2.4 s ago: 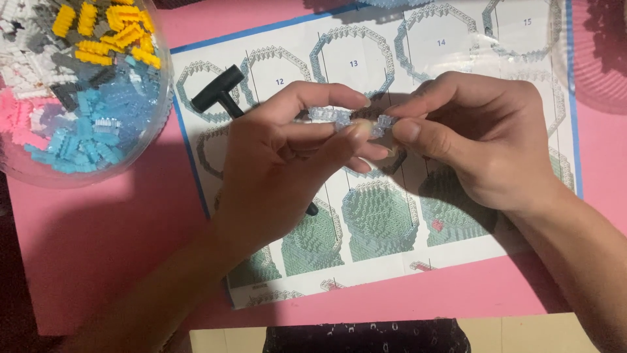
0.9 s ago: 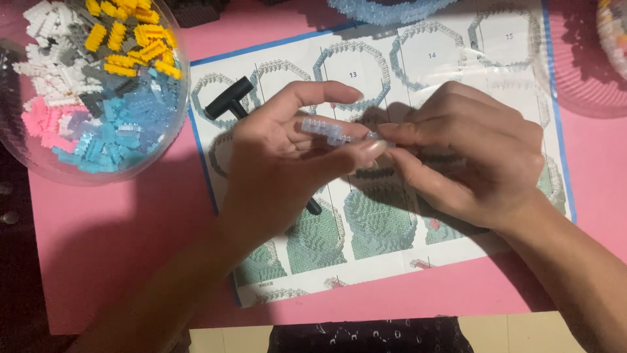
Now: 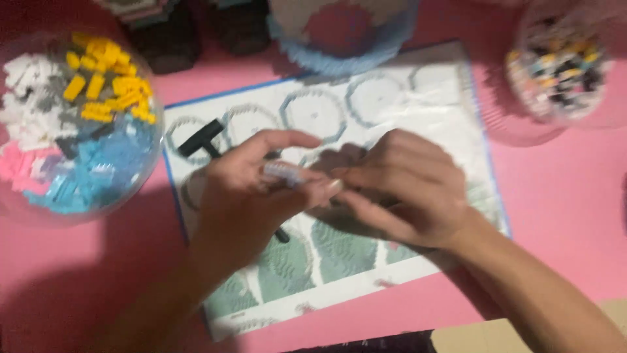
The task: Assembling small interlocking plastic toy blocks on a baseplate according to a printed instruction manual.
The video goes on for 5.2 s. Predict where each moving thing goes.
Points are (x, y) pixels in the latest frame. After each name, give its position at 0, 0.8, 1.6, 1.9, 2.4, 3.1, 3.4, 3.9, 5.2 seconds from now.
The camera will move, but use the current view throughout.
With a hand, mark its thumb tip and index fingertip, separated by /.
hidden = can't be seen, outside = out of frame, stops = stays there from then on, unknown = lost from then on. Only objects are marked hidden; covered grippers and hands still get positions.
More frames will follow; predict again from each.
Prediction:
translucent light-blue block strip: (299, 177) (296, 196) (300, 190) (300, 191) (288, 180) (295, 181) (293, 181) (304, 181) (306, 183)
left hand: (333, 185)/(324, 144) (351, 195)/(356, 196) (342, 191)/(352, 202) (342, 194)/(349, 188) (333, 176)/(336, 164) (332, 183)/(336, 179) (331, 181)/(334, 176) (340, 187)/(342, 181) (339, 185)/(344, 178)
right hand: (337, 191)/(340, 175) (625, 93)/(624, 85) (581, 100)/(576, 100) (569, 85)/(601, 84) (594, 70)/(601, 62) (589, 77)/(589, 73) (571, 86)/(574, 83) (573, 91)/(568, 84) (575, 88)/(577, 82)

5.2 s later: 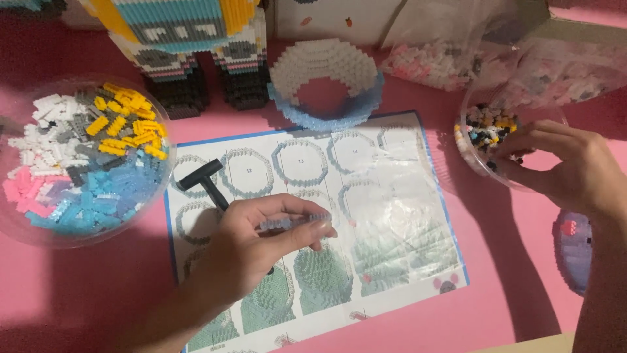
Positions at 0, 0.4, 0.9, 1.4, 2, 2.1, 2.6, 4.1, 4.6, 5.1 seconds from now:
translucent light-blue block strip: (292, 224) (289, 220) (285, 210) (298, 225) (311, 238) (306, 242) hidden hidden hidden hidden
tiny light-blue block: hidden hidden hidden (355, 257) (358, 257) (347, 255) (348, 250) (340, 252) stops
left hand: (321, 226)/(325, 221) (320, 219)/(323, 217) (307, 212)/(318, 214) (327, 265)/(312, 261) (320, 268)/(322, 236) (319, 260)/(322, 238) (325, 269)/(322, 240) (330, 262)/(320, 252) (328, 259)/(318, 255) (326, 261)/(315, 257)
right hand: (503, 158)/(503, 154) (511, 150)/(512, 143) (377, 237)/(370, 215) (360, 266)/(361, 255) (360, 265)/(359, 251) (355, 261)/(352, 248) (350, 260)/(349, 243) (348, 262)/(347, 248) stops

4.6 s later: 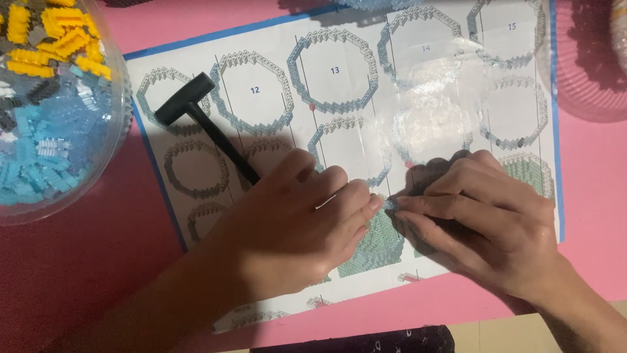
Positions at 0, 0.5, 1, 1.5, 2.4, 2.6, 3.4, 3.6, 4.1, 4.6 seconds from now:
left hand: (370, 211)/(356, 205) (368, 214)/(353, 208) (368, 217)/(361, 203) (365, 222)/(375, 194) (366, 217)/(372, 194) (370, 215)/(373, 195) (369, 213)/(372, 196) (371, 204)/(372, 195) (368, 202)/(369, 198) (368, 203)/(364, 203)

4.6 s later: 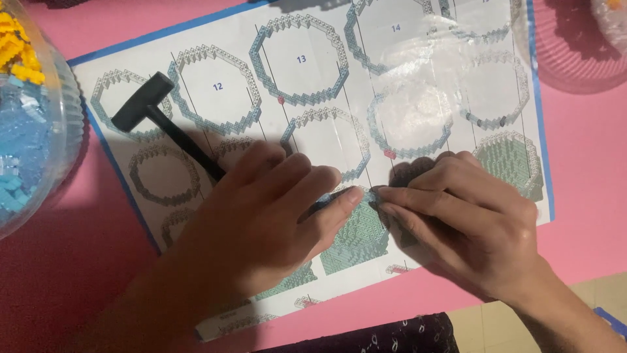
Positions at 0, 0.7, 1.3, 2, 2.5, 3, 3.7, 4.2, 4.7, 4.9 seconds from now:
translucent light-blue block strip: (336, 197) (335, 197) (334, 198) (347, 193) (334, 208) (349, 182) (344, 182) (342, 182) (338, 182) (336, 183)
tiny light-blue block: (372, 196) (371, 197) (370, 198) (383, 195) (396, 196) (416, 194) (383, 178) (381, 177) (378, 179) (381, 185)
left hand: (350, 198)/(343, 199) (352, 194)/(341, 196) (351, 195)/(347, 194) (358, 198)/(347, 198) (355, 208)/(354, 208) (352, 177)/(361, 173) (354, 183)/(361, 173) (360, 176)/(360, 175) (361, 180)/(360, 173) (357, 181)/(359, 170)
right hand: (382, 207)/(380, 192) (383, 206)/(380, 191) (381, 204)/(384, 193) (392, 204)/(391, 190) (406, 209)/(399, 189) (429, 205)/(424, 186) (398, 185)/(393, 169) (392, 180)/(392, 170) (397, 186)/(392, 166) (384, 213)/(384, 176)

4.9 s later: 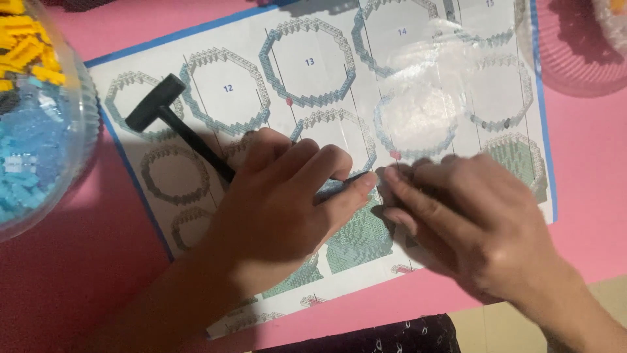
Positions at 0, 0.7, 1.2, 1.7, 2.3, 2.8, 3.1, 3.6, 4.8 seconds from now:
translucent light-blue block strip: (341, 183) (363, 206) (365, 211) (339, 147) (344, 176) (350, 194) (343, 190) (348, 191) (347, 197)
tiny light-blue block: (385, 185) (396, 206) (419, 213) (388, 141) hidden hidden hidden hidden hidden
left hand: (362, 182)/(364, 170) (343, 213)/(333, 188) (352, 239)/(351, 216) (324, 167)/(324, 147) (329, 165)/(331, 169) (314, 175)/(316, 185) (340, 181)/(328, 174) (334, 167)/(339, 179) (340, 176)/(336, 182)
right hand: (388, 213)/(389, 176) (405, 206)/(415, 199) (404, 239)/(414, 194) (368, 154)/(369, 143) (374, 193)/(375, 168) (396, 190)/(404, 189) (376, 182)/(373, 171) (376, 183)/(373, 181) (366, 198)/(370, 178)

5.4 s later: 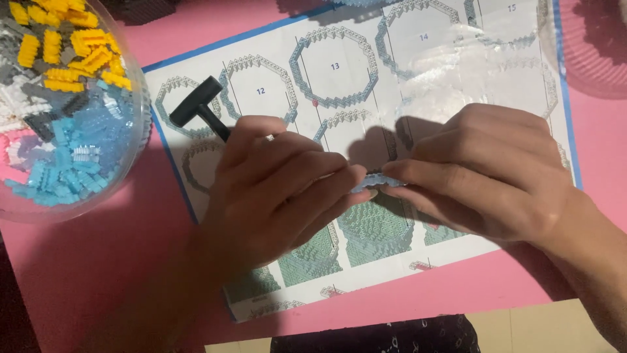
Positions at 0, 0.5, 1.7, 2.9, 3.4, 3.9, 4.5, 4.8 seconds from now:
translucent light-blue block strip: (372, 181) (369, 178) (357, 170) hidden (373, 176) stops
small translucent blue block: hidden hidden hidden hidden (127, 73) (460, 213) (446, 195) (453, 197)
left hand: (373, 187)/(353, 174) (364, 184)/(350, 178) (354, 172)/(338, 167) (346, 185)/(336, 167) (345, 178)/(353, 155) (360, 178)/(362, 163) (367, 187)/(367, 186) (363, 195)/(368, 186)
right hand: (387, 189)/(392, 166) (386, 187)/(395, 161) (398, 201)/(415, 125) (77, 98)/(87, 97) (177, 109)/(151, 90) (464, 225)/(470, 204) (457, 201)/(459, 186) (461, 212)/(473, 182)

